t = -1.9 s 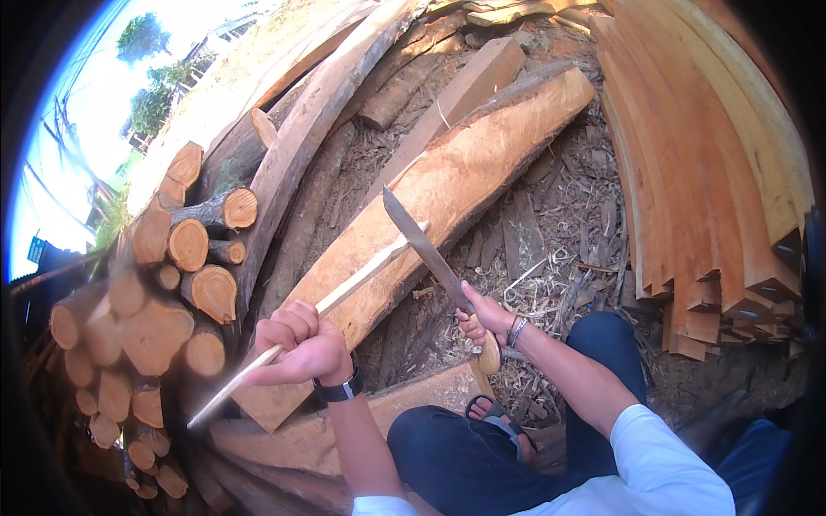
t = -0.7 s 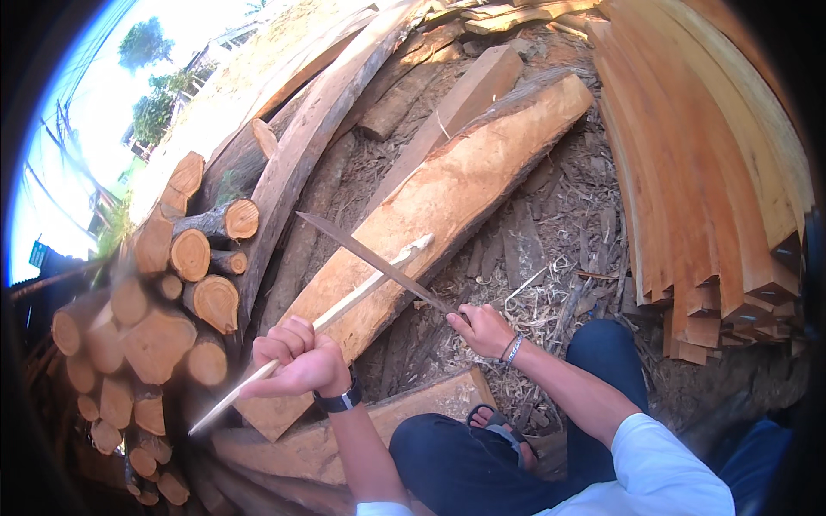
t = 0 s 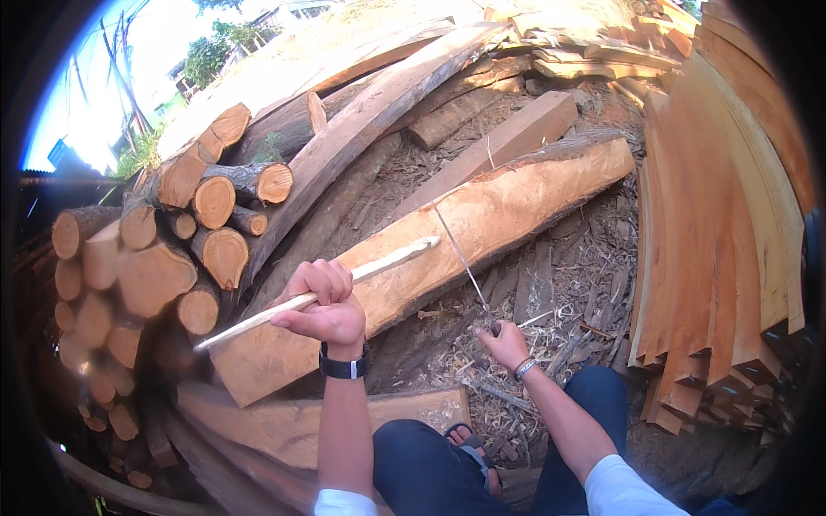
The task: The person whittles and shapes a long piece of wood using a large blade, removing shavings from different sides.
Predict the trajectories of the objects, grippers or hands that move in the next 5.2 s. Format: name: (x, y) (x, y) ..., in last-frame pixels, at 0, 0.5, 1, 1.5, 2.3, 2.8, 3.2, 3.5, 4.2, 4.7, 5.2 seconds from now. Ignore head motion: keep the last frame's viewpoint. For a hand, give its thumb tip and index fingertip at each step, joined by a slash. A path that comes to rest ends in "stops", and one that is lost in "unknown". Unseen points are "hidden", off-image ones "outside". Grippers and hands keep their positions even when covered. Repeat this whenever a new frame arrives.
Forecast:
long pale wooden stick: (316, 295) (306, 282) (277, 389) (217, 436) (302, 387) (289, 431) (277, 427) (263, 441) (280, 511) (289, 508) (258, 446)
machete with wooden handle: (471, 277) (528, 353) (498, 349) (470, 352) (443, 374) (432, 372) (452, 354) (472, 342) (392, 432) (390, 433) (387, 403)
left hand: (263, 322)/(323, 296) (272, 293)/(337, 287) (215, 382)/(274, 394) (160, 441)/(226, 444) (203, 384)/(265, 407) (263, 426)/(306, 444) (274, 413)/(311, 442) (258, 416)/(293, 448) (270, 489)/(305, 504) (288, 479)/(316, 498) (286, 424)/(312, 452)
right hand: (482, 329)/(495, 336) (530, 379)/(540, 390) (522, 393)/(534, 397) (495, 395)/(508, 400) (478, 421)/(490, 422) (469, 415)/(483, 417) (483, 406)/(498, 410) (493, 406)/(508, 412) (437, 473)/(456, 475) (442, 465)/(458, 471) (443, 445)/(458, 460)

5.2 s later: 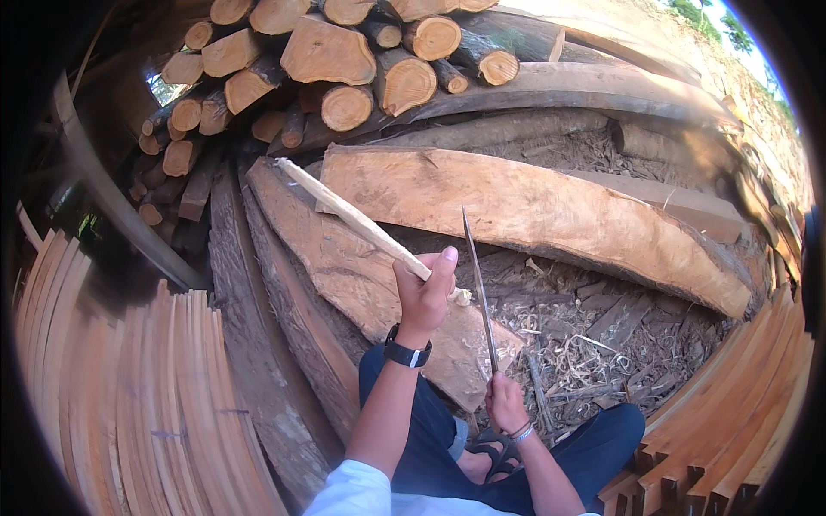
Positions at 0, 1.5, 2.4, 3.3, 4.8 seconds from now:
long pale wooden stick: (390, 245) (401, 218) (403, 226) (401, 227) (371, 258)
machete with wooden handle: (483, 303) (485, 307) (496, 296) (482, 331) (479, 325)
left hand: (450, 246)/(440, 292) (435, 232)/(431, 276) (435, 232)/(432, 276) (435, 233)/(429, 277) (418, 247)/(418, 287)

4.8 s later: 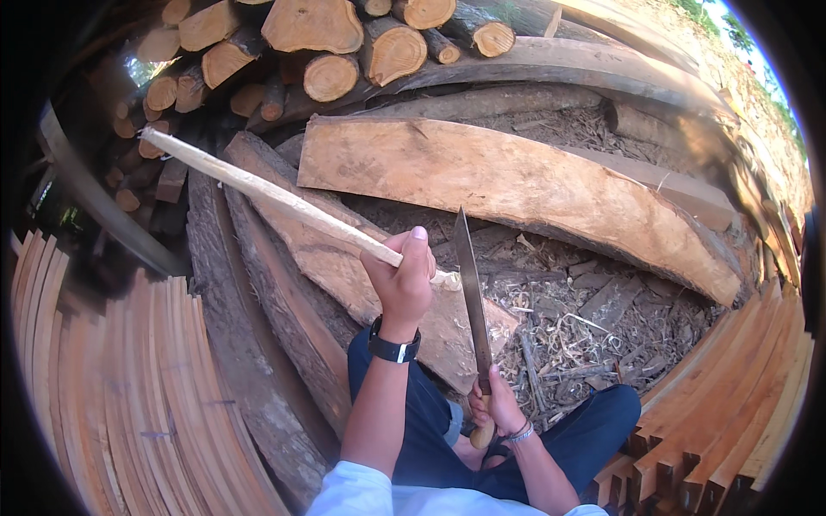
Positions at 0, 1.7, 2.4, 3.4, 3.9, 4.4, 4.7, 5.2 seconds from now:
long pale wooden stick: (361, 240) (361, 255) (350, 276) (353, 273) (348, 279) (350, 282) (339, 283) (347, 282)
machete with wooden handle: (474, 307) (473, 300) (470, 312) (474, 282) (464, 287) (463, 312) (457, 287) (477, 278)
left hand: (416, 226)/(415, 272) (404, 232)/(404, 279) (392, 238)/(396, 287) (391, 241)/(395, 285) (383, 248)/(389, 292) (383, 247)/(386, 294) (370, 247)/(374, 294) (380, 249)/(382, 296)
right hand: (497, 363)/(480, 394) (489, 367)/(484, 392) (489, 373)/(485, 402) (491, 364)/(483, 389) (484, 369)/(480, 389) (481, 370)/(480, 391) (483, 370)/(479, 395) (492, 366)/(485, 392)

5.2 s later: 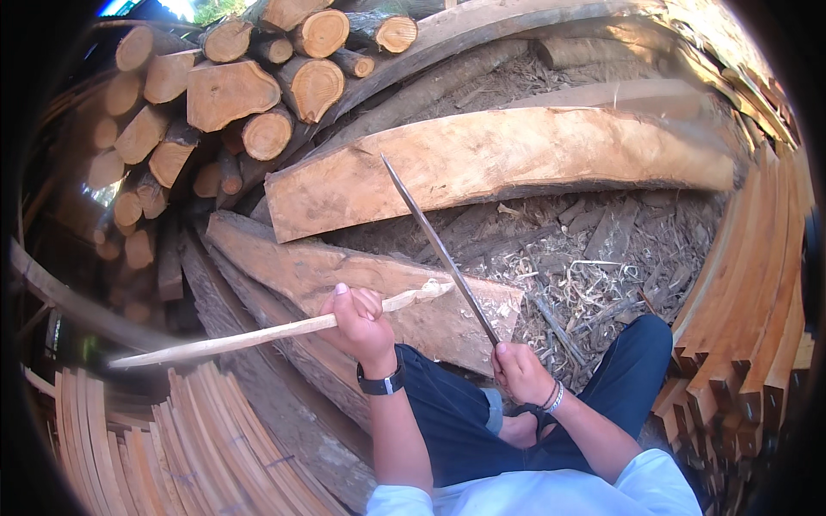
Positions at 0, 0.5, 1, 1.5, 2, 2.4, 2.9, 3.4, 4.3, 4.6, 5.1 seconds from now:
long pale wooden stick: (318, 324) (318, 320) (312, 324) (315, 325) (314, 326) (311, 323) (310, 320) (312, 315) (318, 306) (318, 305) (311, 325)
machete with wooden handle: (453, 270) (451, 289) (457, 273) (444, 289) (448, 294) (450, 280) (452, 285) (458, 288) (491, 305) (475, 310) (460, 312)
right hand: (497, 347)/(501, 373) (494, 352)/(502, 376) (502, 349)/(505, 376) (495, 359)/(500, 383) (496, 362)/(502, 385) (498, 358)/(503, 381) (500, 360)/(506, 385) (505, 361)/(511, 388) (523, 345)/(515, 377) (519, 362)/(525, 378) (501, 373)/(516, 376)

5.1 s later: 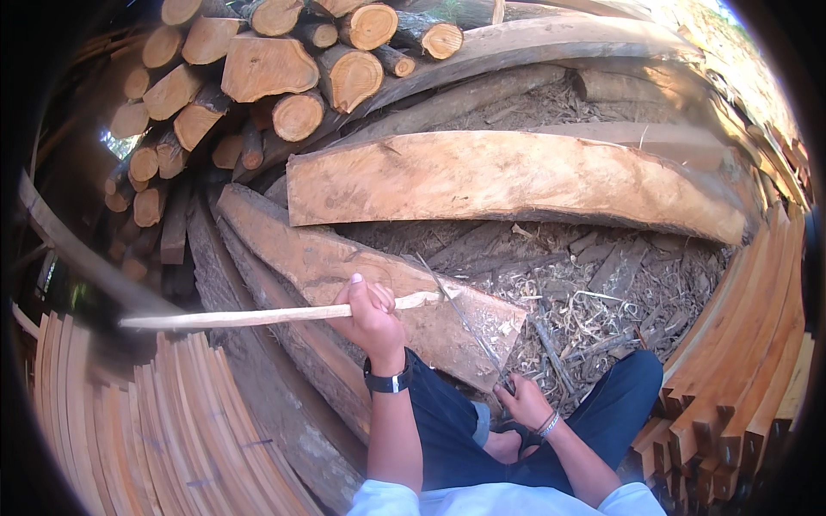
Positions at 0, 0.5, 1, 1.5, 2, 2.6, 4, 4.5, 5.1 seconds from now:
long pale wooden stick: (329, 311) (328, 301) (339, 286) (336, 287) (335, 288) (334, 283) (342, 278) (335, 278) (326, 282)
machete with wooden handle: (466, 322) (476, 289) (476, 277) (477, 279) (469, 305) (474, 305) (467, 331) (484, 314) (461, 313)
left hand: (349, 274)/(368, 309) (352, 265)/(369, 304) (363, 255)/(382, 296) (359, 261)/(379, 300) (355, 263)/(379, 299) (354, 259)/(376, 295) (363, 255)/(381, 292) (360, 257)/(378, 296) (346, 261)/(369, 296)
right hand: (497, 387)/(511, 392) (508, 370)/(506, 389) (509, 363)/(508, 383) (509, 359)/(503, 385) (506, 370)/(505, 394) (508, 365)/(506, 390) (499, 372)/(503, 386) (511, 350)/(499, 382) (500, 371)/(500, 393)

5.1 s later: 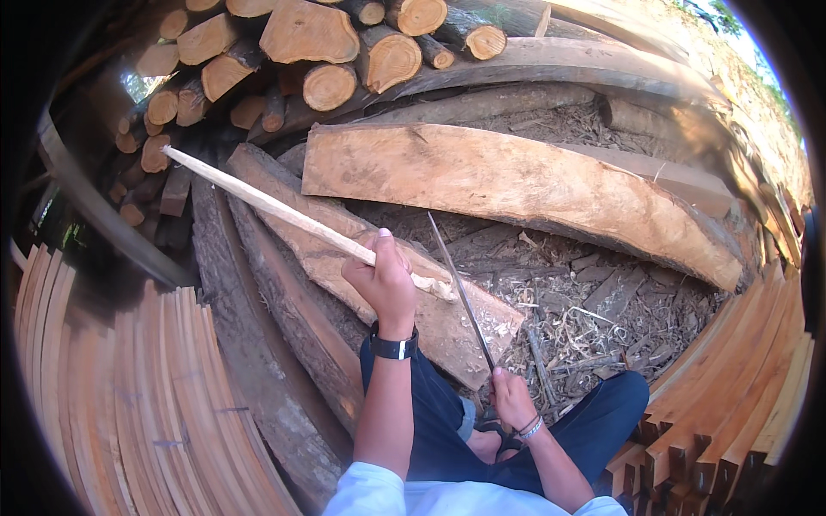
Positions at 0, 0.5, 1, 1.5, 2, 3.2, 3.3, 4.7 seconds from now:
long pale wooden stick: (354, 248) (344, 259) (330, 336) (387, 365) (366, 364) (366, 358) stops
machete with wooden handle: (467, 306) (487, 330) (469, 321) (445, 326) (415, 336) (432, 316) (426, 317) (411, 316)
left hand: (379, 230)/(395, 269) (372, 234)/(386, 273) (349, 292)/(365, 329) (359, 363)/(373, 392) (322, 365)/(341, 393) (317, 359)/(338, 389) (316, 357)/(338, 388) (320, 351)/(340, 382)
right hand: (497, 368)/(493, 391) (503, 373)/(502, 390) (496, 381)/(498, 396) (475, 376)/(484, 388) (464, 376)/(479, 383) (462, 365)/(474, 378) (459, 366)/(471, 379) (450, 364)/(464, 376)

